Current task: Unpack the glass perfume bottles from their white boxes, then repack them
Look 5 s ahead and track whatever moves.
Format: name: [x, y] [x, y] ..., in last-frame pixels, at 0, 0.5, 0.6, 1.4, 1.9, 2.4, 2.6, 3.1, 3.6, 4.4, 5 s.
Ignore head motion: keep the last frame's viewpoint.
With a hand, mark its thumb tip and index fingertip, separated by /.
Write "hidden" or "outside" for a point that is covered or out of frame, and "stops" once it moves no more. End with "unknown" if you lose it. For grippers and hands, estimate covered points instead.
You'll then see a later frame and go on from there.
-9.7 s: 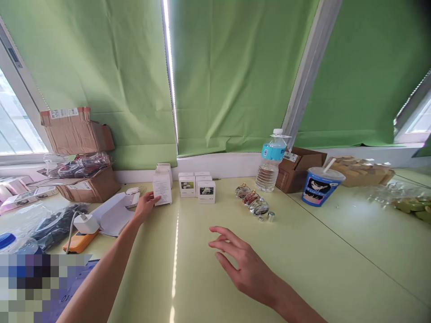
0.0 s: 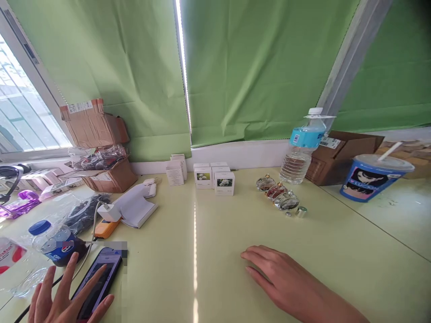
white perfume box with flower picture: [224, 184] [224, 184] [224, 184] [224, 184] [229, 185] [240, 212] [239, 230] [242, 243] [249, 247] [245, 241] [245, 241]
right hand: [251, 267]/[253, 278] [252, 267]/[245, 269] [251, 266]/[242, 265] [256, 270]/[248, 271] [262, 262]/[253, 264] [261, 250]/[250, 242] [262, 238]/[253, 223] [259, 239]/[247, 224] [264, 246]/[254, 229] [263, 239]/[259, 240] [262, 248]/[258, 241]

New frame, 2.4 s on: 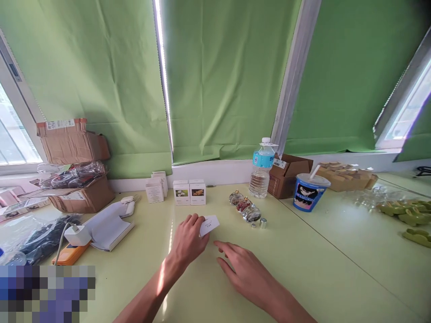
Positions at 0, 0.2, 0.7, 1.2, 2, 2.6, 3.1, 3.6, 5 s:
white perfume box with flower picture: [208, 225] [205, 241] [206, 253] [213, 257] [209, 252] [209, 251] [213, 257] [213, 257] [178, 225]
left hand: [205, 233]/[206, 225] [209, 247]/[210, 230] [214, 275]/[210, 237] [226, 284]/[216, 245] [219, 269]/[209, 238] [217, 268]/[208, 237] [222, 279]/[216, 246] [221, 278]/[217, 246] [188, 229]/[162, 215]
right hand: [221, 258]/[214, 252] [221, 246]/[217, 234] [218, 247]/[212, 236] [224, 254]/[219, 240] [222, 247]/[220, 248] [222, 255]/[219, 250] [218, 266]/[219, 267] [217, 266]/[218, 262] [236, 245]/[242, 248]

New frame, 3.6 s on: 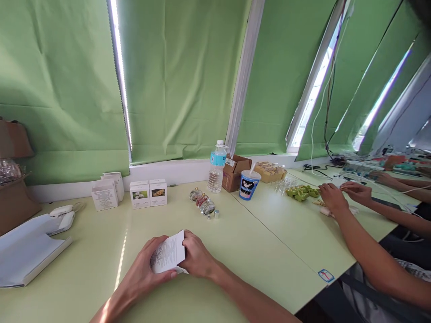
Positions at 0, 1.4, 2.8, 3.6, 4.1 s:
white perfume box with flower picture: [168, 254] [132, 229] stops
green glass perfume bottle: hidden [185, 241] [171, 244] [170, 246] [170, 248]
silver perfume cap: [217, 214] [217, 214] [217, 217] [227, 214] [176, 235]
left hand: [175, 272]/[173, 242] [143, 232]/[112, 221] [172, 250]/[172, 245] stops
right hand: [173, 262]/[174, 258] [192, 237]/[196, 239] [214, 223]/[218, 223] [222, 217]/[223, 212] [171, 238]/[171, 239]

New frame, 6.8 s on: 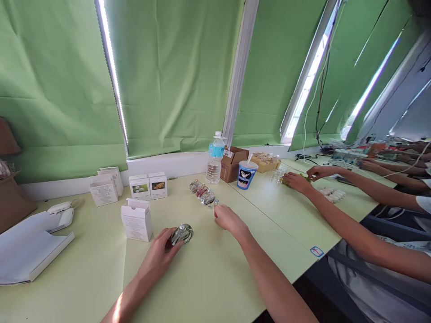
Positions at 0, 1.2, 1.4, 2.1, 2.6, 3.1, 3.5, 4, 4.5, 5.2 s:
white perfume box with flower picture: [137, 222] [137, 222] [137, 222] [137, 222] [137, 222] [137, 222] [137, 222] [137, 222] [157, 228] [158, 231]
green glass perfume bottle: [181, 235] [181, 235] [181, 235] [185, 225] [203, 211] [217, 207] stops
white cardboard insert: hidden hidden hidden hidden hidden hidden hidden hidden [159, 209] [206, 185]
silver perfume cap: [217, 205] [215, 203] [217, 204] [222, 212] stops
left hand: [182, 240]/[183, 237] [182, 241]/[182, 236] [182, 241]/[182, 236] [179, 240]/[179, 228] [179, 242]/[180, 237] [176, 247]/[178, 245] [171, 246]/[173, 246] [128, 218]/[115, 207] [150, 233]/[153, 220] [156, 231]/[150, 214]
right hand: [220, 219]/[216, 219] [216, 219]/[213, 219] [218, 217]/[217, 215] [184, 230]/[184, 215] [198, 211]/[205, 204] [214, 204]/[220, 201] [207, 194]/[208, 193] [179, 222]/[176, 224] [174, 228]/[172, 212] [220, 192]/[220, 191]

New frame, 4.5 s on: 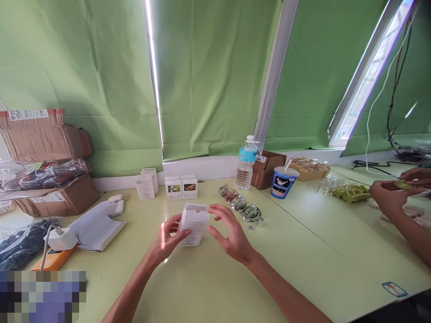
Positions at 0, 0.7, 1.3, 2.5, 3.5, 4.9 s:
white perfume box with flower picture: [193, 226] [194, 229] [192, 234] [192, 234] [192, 234] [152, 197]
white cardboard insert: [196, 209] [242, 190] [212, 221] [191, 217] [96, 214] [103, 217]
left hand: [189, 229]/[190, 218] [194, 229]/[187, 213] [206, 241]/[198, 212] [179, 225]/[181, 206] [108, 232]/[100, 225] [154, 201]/[151, 201]
right hand: [212, 228]/[209, 213] [259, 199]/[258, 198] [231, 210]/[227, 213] [231, 209]/[222, 206] [229, 220]/[218, 220] [210, 238]/[202, 234]

